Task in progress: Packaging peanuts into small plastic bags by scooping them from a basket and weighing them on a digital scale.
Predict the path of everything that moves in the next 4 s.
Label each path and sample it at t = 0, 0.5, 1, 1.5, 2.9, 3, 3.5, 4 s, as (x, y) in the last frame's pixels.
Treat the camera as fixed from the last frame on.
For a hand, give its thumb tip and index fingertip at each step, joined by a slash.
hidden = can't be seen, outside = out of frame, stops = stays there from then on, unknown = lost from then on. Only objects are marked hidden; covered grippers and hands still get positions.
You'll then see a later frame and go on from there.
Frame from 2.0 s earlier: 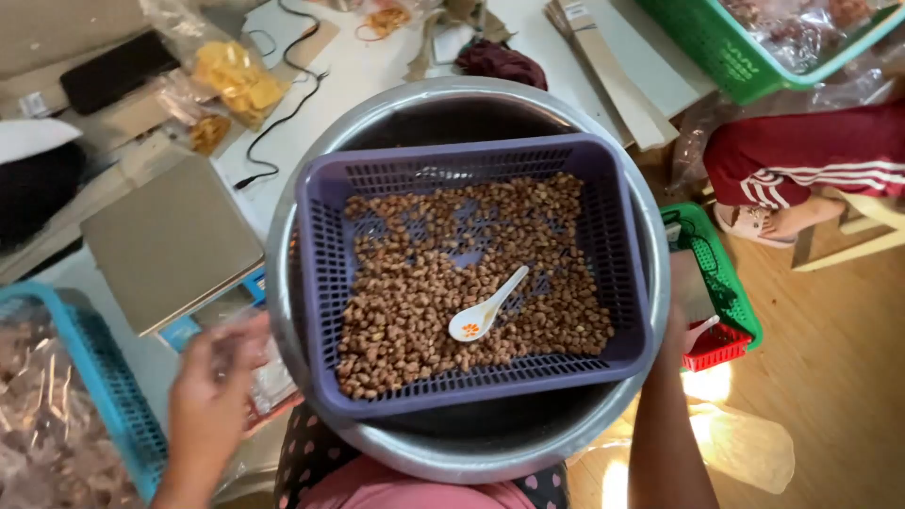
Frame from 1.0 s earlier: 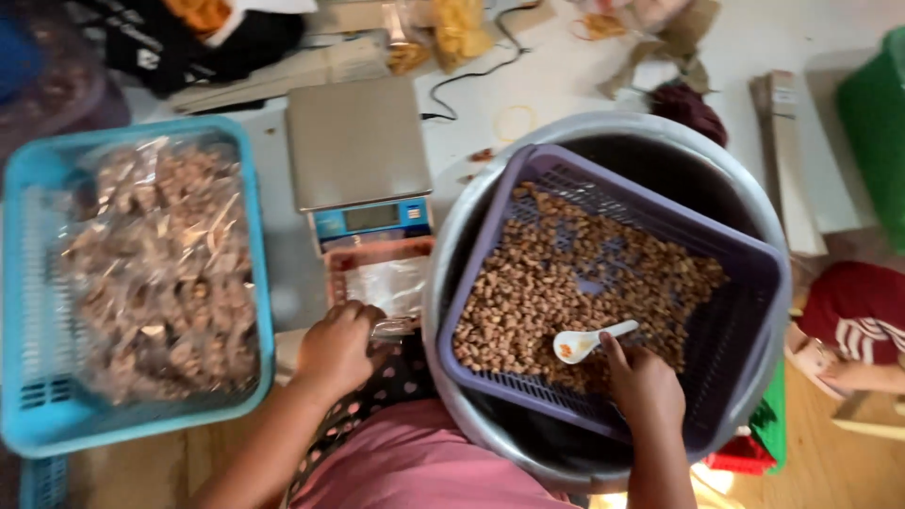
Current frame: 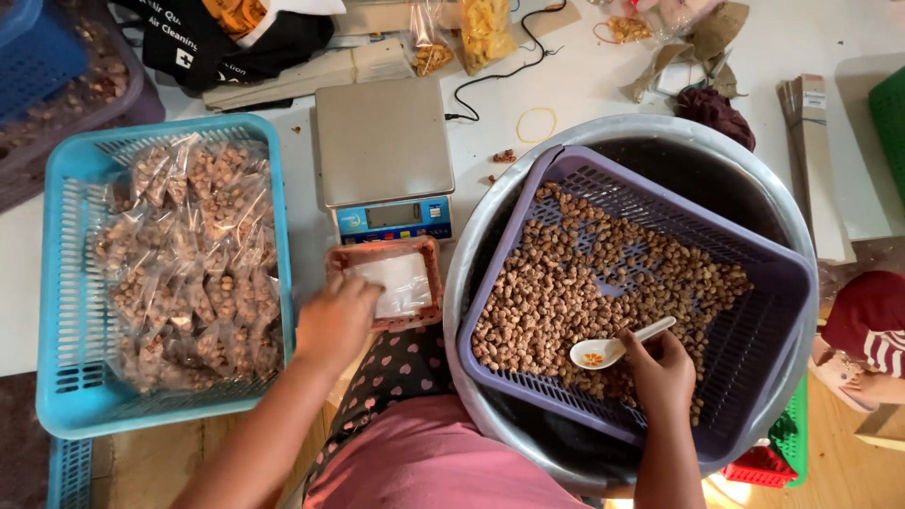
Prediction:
purple plastic basket: (632, 304) (676, 302) (798, 275) (772, 296) (647, 308) stops
white spoon with orange flower: (618, 345) (728, 361) outside outside (642, 342) (641, 336) (683, 306) (640, 308)
small clear plastic bag: hidden (464, 284) (489, 256) (524, 265) (578, 297) (591, 308) (621, 331) (567, 265)
left hand: (368, 309)/(371, 301) (486, 298)/(472, 257) (516, 258)/(510, 243) (546, 265)/(548, 268) (568, 286)/(596, 287) (583, 304)/(599, 313) (625, 352)/(631, 330) (572, 262)/(575, 286)
right hand: (627, 330)/(637, 346) (777, 372)/(782, 383) outside outside (699, 337)/(688, 346) (706, 332)/(697, 337) (762, 327)/(762, 341) (678, 316)/(668, 318)

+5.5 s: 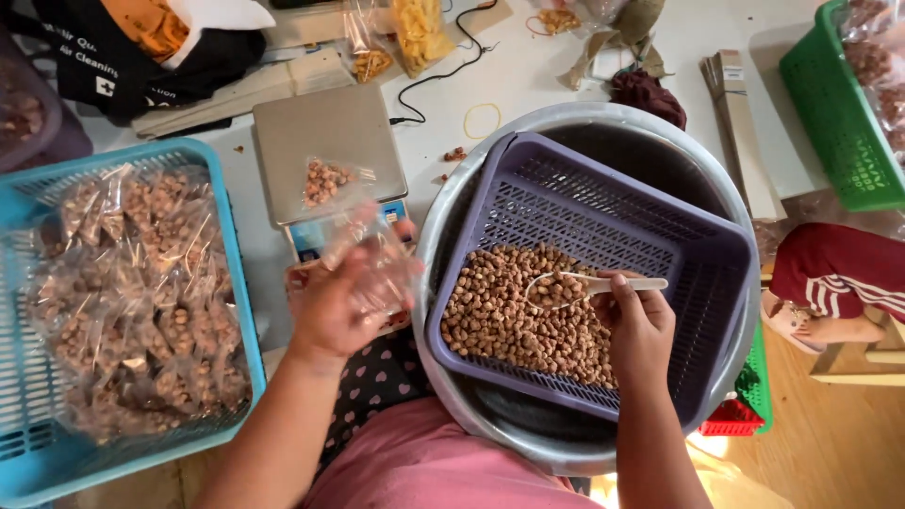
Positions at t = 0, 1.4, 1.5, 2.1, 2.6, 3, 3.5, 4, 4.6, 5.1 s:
white spoon with orange flower: (587, 287) (676, 327) (671, 327) (657, 330) (664, 338) (656, 338) (655, 335) (625, 305) (636, 341) (592, 309)
small clear plastic bag: (331, 182) (334, 186) (335, 187) (493, 304) (522, 324) (519, 346) (399, 311) (283, 277) (172, 279) hidden
small clear plastic bag: (379, 264) (341, 155) (331, 142) (331, 142) (331, 142) (331, 142) (331, 142) (275, 270) (170, 271) hidden
left hand: (360, 246)/(376, 234) (364, 174)/(349, 141) (369, 206)/(333, 176) (454, 263)/(471, 263) (516, 306)/(543, 276) (515, 293)/(549, 309) (366, 207)/(370, 193) (256, 253)/(249, 225) (253, 283)/(189, 252) (371, 325)/(358, 295)
right hand: (622, 279)/(606, 275) (715, 334)/(704, 324) (711, 334)/(699, 326) (696, 337)/(685, 327) (703, 344)/(691, 335) (694, 344)/(681, 336) (695, 338)/(681, 332) (665, 298)/(654, 296) (664, 336)/(660, 341) (604, 301)/(596, 313)

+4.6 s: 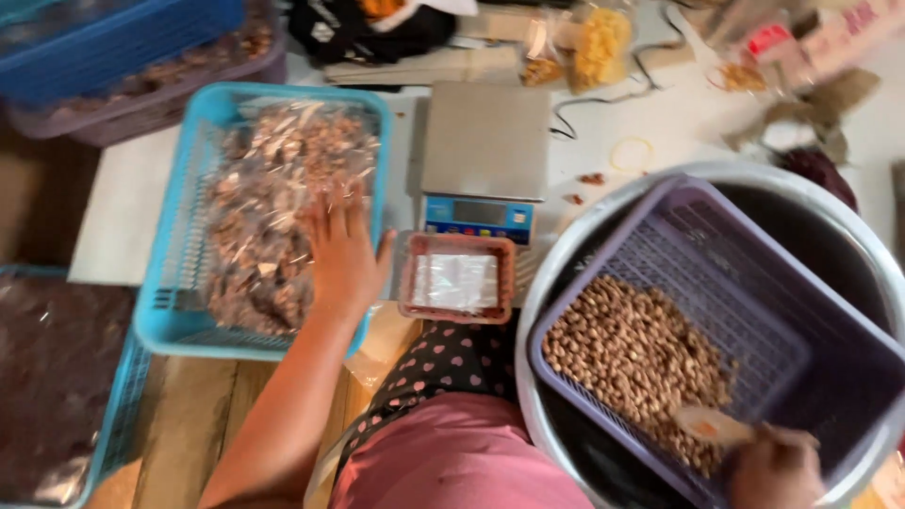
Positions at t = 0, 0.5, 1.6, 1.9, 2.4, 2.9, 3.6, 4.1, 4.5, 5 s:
white spoon with orange flower: (733, 430) (709, 379) (818, 337) (693, 352) (691, 347) (693, 346) (822, 352) (777, 350) (713, 368) (767, 376)
small clear plastic bag: hidden hidden (662, 344) (533, 162) (493, 164) (493, 164) (493, 164) (493, 164) (493, 164) (569, 225)
small clear plastic bag: hidden hidden hidden hidden hidden hidden (648, 342) (646, 320) (498, 130) (511, 127)
left hand: (393, 232)/(355, 187) (470, 308)/(467, 276) (684, 362)/(702, 333) (550, 167)/(544, 161) (446, 305)/(475, 272) (463, 283)/(469, 269) (647, 371)/(655, 351) (647, 321)/(664, 324) (519, 142)/(514, 124) (602, 271)/(597, 272)
right hand: (770, 438)/(764, 441) (726, 377)/(713, 385) (840, 356)/(831, 346) (696, 354)/(682, 350) (726, 341)/(711, 345) (731, 346)/(714, 340) (893, 368)/(872, 358) (811, 367)/(790, 360) (748, 372)/(734, 368) (815, 387)/(794, 376)

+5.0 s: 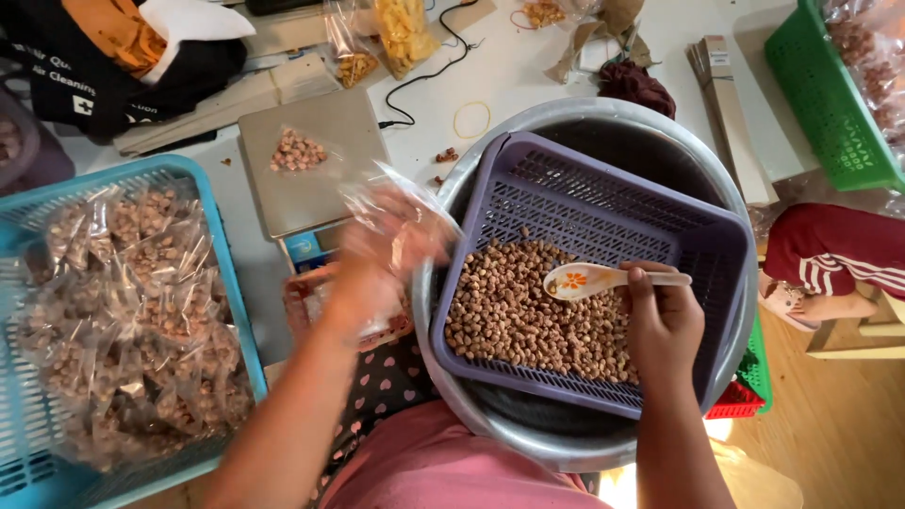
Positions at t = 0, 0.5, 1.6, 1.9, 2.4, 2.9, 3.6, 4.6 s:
white spoon with orange flower: (605, 279) (634, 281) (619, 282) (611, 289) (540, 244) (544, 286) (601, 250) (589, 310)
small clear plastic bag: (403, 219) (534, 315) (123, 263) (113, 285) hidden hidden hidden hidden
small clear plastic bag: (298, 151) (298, 151) (86, 268) (90, 285) hidden hidden hidden hidden
small clear plastic bag: hidden hidden hidden hidden hidden hidden (488, 307) (341, 201)
left hand: (436, 252)/(431, 255) (527, 360)/(539, 275) (93, 258)/(93, 246) (135, 280)/(105, 275) (354, 340)/(364, 307) (360, 319)/(351, 309) (492, 325)/(494, 312) (353, 204)/(337, 167)
right hand: (638, 272)/(623, 270) (669, 286)/(664, 279) (655, 273)/(644, 274) (646, 283)/(636, 282) (569, 249)/(559, 248) (572, 278)/(561, 275) (642, 248)/(628, 243) (596, 308)/(586, 306)

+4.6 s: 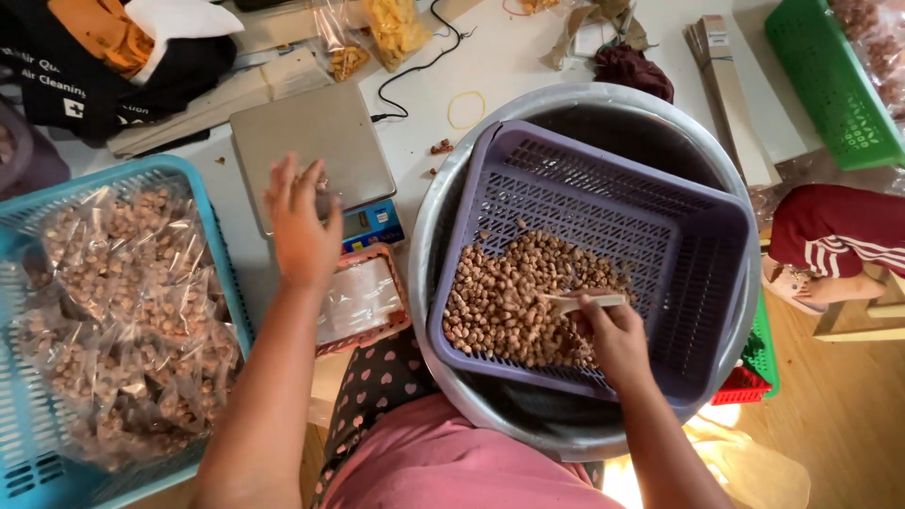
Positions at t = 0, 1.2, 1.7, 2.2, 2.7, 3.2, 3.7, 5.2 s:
white spoon with orange flower: (580, 303) (619, 254) (634, 263) (627, 294) (607, 283) (608, 285) (532, 259) (621, 279)
small clear plastic bag: (324, 198) (303, 194) (303, 194) (300, 193) (128, 271) (27, 319) (25, 312) (25, 312)
small clear plastic bag: hidden (497, 290) (509, 271) (308, 158) (299, 156) stops
left hand: (337, 201)/(319, 163) (495, 317)/(499, 289) (495, 286)/(512, 267) (334, 183)/(296, 149) (98, 246)/(104, 232) (85, 312)/(50, 287) (352, 338)/(360, 300) (425, 269)/(433, 279)
right hand: (586, 301)/(576, 298) (663, 255)/(651, 247) (671, 286)/(668, 273) (668, 307)/(662, 297) (647, 286)/(640, 283) (649, 292)/(642, 285) (554, 269)/(541, 265) (654, 293)/(646, 277)

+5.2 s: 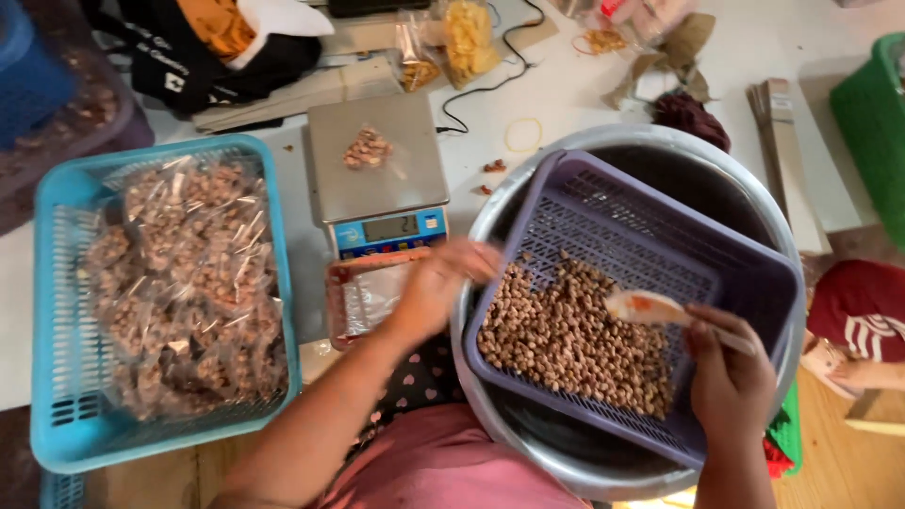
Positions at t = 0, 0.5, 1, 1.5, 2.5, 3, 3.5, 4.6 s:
white spoon with orange flower: (669, 312) (662, 333) (665, 345) (667, 349) (631, 348) (628, 345) (630, 345) (660, 330)
small clear plastic bag: (368, 148) (449, 225) (548, 320) (544, 336) (379, 169) (375, 219) (203, 278) hidden
small clear plastic bag: (474, 262) (381, 137) (357, 177) (357, 177) (357, 177) (350, 233) (185, 289) hidden
left hand: (480, 269)/(488, 280) (410, 166)/(385, 119) (549, 306)/(551, 289) (541, 311)/(578, 304) (398, 160)/(403, 151) (347, 222)/(348, 210) (213, 296)/(174, 272) (465, 256)/(468, 261)
right hand: (701, 331)/(696, 314) (695, 346)/(686, 334) (697, 359)/(689, 347) (699, 361)/(689, 349) (662, 358)/(654, 352) (659, 350)/(650, 346) (663, 347)/(654, 344) (692, 324)/(673, 319)

